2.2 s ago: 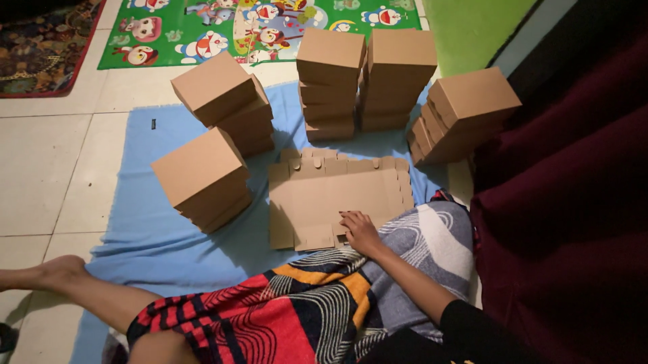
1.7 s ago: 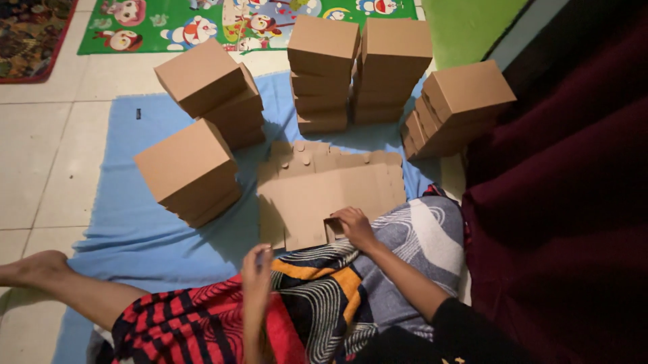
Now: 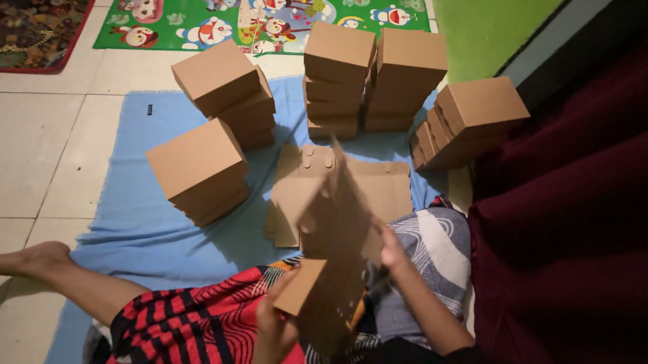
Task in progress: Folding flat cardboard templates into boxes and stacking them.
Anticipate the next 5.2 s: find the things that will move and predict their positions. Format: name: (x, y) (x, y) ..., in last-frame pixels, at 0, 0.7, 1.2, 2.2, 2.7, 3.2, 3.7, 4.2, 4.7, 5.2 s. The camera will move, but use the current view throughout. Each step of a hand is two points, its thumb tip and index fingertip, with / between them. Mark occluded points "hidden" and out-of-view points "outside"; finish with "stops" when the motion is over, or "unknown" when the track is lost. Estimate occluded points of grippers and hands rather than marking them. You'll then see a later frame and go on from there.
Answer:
brown cardboard box template: (332, 253) (325, 194) (328, 186) (329, 179) (327, 179) (317, 186) (315, 184) stops
left hand: (308, 301)/(297, 273) (319, 237)/(307, 234) (325, 241)/(315, 234) (349, 234)/(347, 234) (353, 222)/(354, 218) (353, 226)/(358, 219) (354, 221)/(355, 215) stops
right hand: (377, 224)/(368, 219) (372, 183)/(387, 163) (362, 215)/(371, 211) (365, 212)/(367, 211) (358, 214)/(359, 213) stops

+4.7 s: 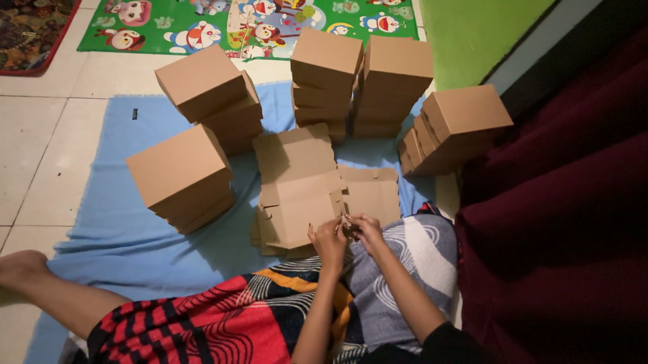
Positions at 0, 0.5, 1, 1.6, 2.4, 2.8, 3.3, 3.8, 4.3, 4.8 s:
brown cardboard box template: (302, 190) (300, 189) (300, 191) (300, 189) (303, 192) (311, 196) (334, 178) (332, 172) (337, 176) (335, 178)
left hand: (341, 227)/(340, 220) (343, 225)/(341, 219) (348, 233)/(343, 220) (266, 254)/(262, 250) (281, 246)/(271, 241) (286, 246)/(270, 233) (286, 218)/(282, 209) (299, 213)/(294, 212) (313, 227)/(308, 222) (320, 225)/(314, 220)
right hand: (347, 219)/(348, 216) (346, 220)/(346, 218) (343, 221)/(344, 221) (339, 224)/(347, 226) (348, 222)/(357, 231) (355, 225)/(363, 237) (389, 206)/(388, 219) (344, 215)/(361, 202) (332, 219)/(331, 219) (332, 221)/(329, 220)

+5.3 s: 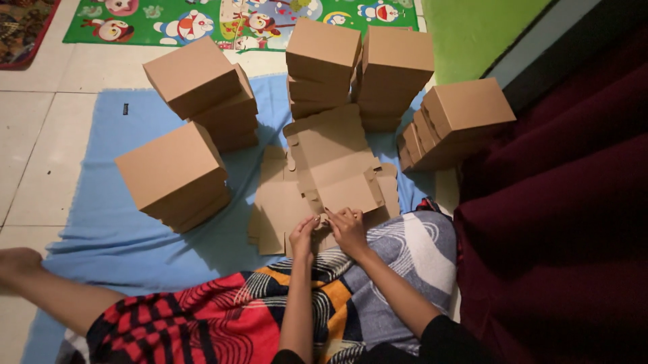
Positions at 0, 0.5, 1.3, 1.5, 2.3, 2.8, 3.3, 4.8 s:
brown cardboard box template: (334, 172) (331, 172) (326, 174) (321, 175) (323, 192) (322, 191) (322, 190) (330, 191)
left hand: (317, 218)/(312, 215) (317, 223)/(314, 222) (326, 219)/(315, 213) (325, 220)/(312, 211) (293, 234)/(295, 214) (350, 184)/(337, 179) (339, 186)/(342, 182) (352, 218)/(355, 212)
right hand: (328, 221)/(323, 211) (328, 225)/(322, 210) (324, 226)/(322, 223) (322, 230)/(321, 229) (339, 204)/(352, 191) (351, 204)/(347, 193) (350, 209)/(350, 198) (357, 205)/(361, 203)

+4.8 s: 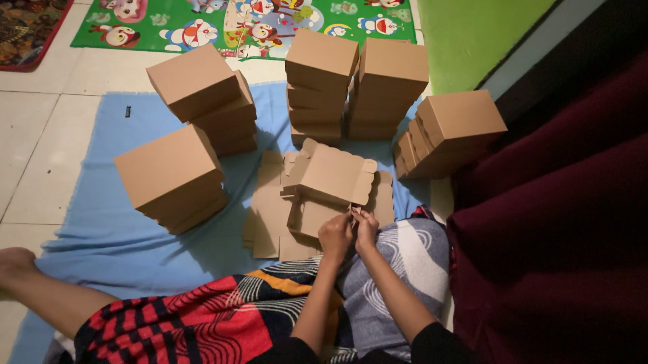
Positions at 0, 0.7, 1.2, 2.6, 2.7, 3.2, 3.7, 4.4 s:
brown cardboard box template: (326, 195) (325, 194) (323, 196) (332, 205) (332, 206) (333, 207) (341, 210) (329, 209)
left hand: (347, 222)/(351, 216) (346, 221)/(348, 214) (347, 219)/(347, 213) (311, 224)/(291, 217) (308, 223)/(298, 217) (308, 235)/(305, 220) (309, 242)/(308, 217) (304, 230)/(305, 236)
right hand: (352, 210)/(357, 208) (357, 207)/(359, 207) (352, 208)/(353, 207) (360, 216)/(365, 213) (361, 215)/(366, 210) (295, 225)/(290, 206) (314, 207)/(318, 197) (319, 232)/(312, 225)

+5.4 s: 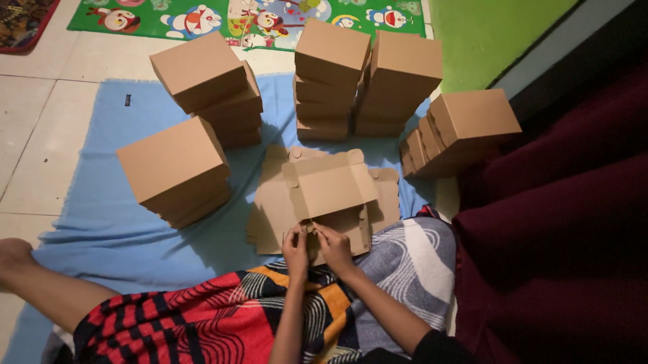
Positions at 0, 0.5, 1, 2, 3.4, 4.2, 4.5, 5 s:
brown cardboard box template: (332, 207) (331, 205) (330, 206) (328, 206) (316, 207) stops
left hand: (304, 230)/(306, 234) (302, 228)/(305, 231) (304, 230)/(306, 232) (307, 231)/(305, 222) (345, 213)/(344, 214) (353, 220)/(354, 213) (355, 221)/(354, 212) (354, 222)/(352, 207)
right hand: (318, 233)/(312, 223) (315, 234)/(313, 223) (314, 233)/(314, 225) (324, 238)/(320, 217) (356, 207)/(354, 202) (360, 210)/(361, 212) stops

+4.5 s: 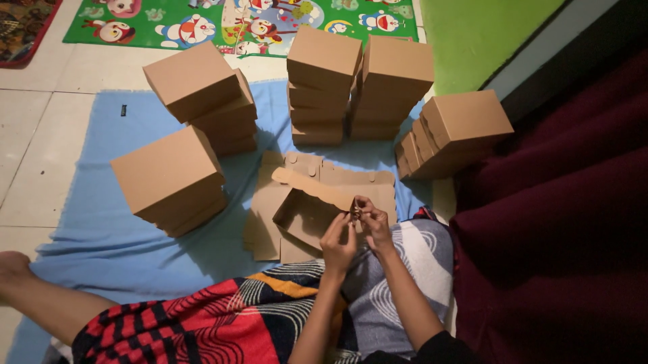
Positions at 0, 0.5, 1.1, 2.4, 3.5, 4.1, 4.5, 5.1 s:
brown cardboard box template: (314, 212) (313, 210) (316, 208) (350, 205) (354, 206) (356, 212) (356, 212) (349, 210)
left hand: (351, 225)/(349, 215) (349, 226)/(347, 211) (352, 229)/(351, 214) (313, 215)/(318, 211) (320, 218)/(321, 216) (323, 219)/(322, 218) (324, 219)/(323, 219) (329, 225)/(321, 218)
right hand: (356, 213)/(359, 217) (358, 212)/(358, 214) (345, 222)/(355, 196) (332, 217)/(332, 214) (339, 218)/(338, 214) (335, 221)/(330, 218) (332, 221)/(333, 217) (336, 232)/(341, 210)

